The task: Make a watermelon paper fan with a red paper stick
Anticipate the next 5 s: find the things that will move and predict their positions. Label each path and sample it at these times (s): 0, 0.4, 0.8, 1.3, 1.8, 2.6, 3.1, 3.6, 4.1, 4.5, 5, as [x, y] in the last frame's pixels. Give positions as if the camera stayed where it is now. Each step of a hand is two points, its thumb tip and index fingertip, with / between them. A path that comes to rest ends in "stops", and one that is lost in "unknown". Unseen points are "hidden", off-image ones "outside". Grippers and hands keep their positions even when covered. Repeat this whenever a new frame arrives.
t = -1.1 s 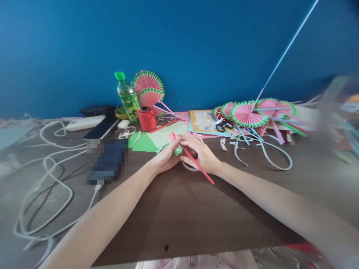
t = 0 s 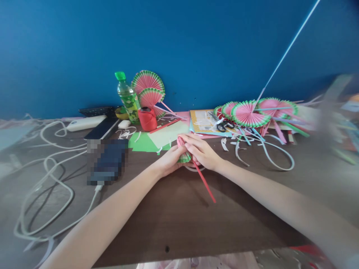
pink and green pleated paper fan with red handle: [183, 151] [182, 145] [187, 124] [190, 123] [189, 127] [199, 143] [201, 140] [201, 138] [202, 136] stops
red paper stick: [167, 125] [167, 125] [167, 125] [165, 127] [167, 130] [180, 125] [179, 125] [180, 132] stops
left hand: [193, 144]/[196, 153] [180, 131]/[193, 135] [163, 123]/[171, 129] [157, 138]/[156, 138] [157, 138]/[158, 139] [166, 134]/[172, 130] [162, 137]/[170, 129] [162, 140]/[171, 134] [161, 140]/[171, 134] [162, 140]/[172, 134] [164, 140]/[173, 135]
right hand: [186, 144]/[176, 137] [181, 141]/[176, 141] [198, 126]/[191, 125] [199, 125]/[197, 130] [198, 130]/[196, 136] [210, 137]/[202, 135] [212, 135]/[205, 131] [213, 134]/[203, 129] [213, 134]/[204, 128] [213, 133]/[204, 127] [213, 131]/[204, 125]

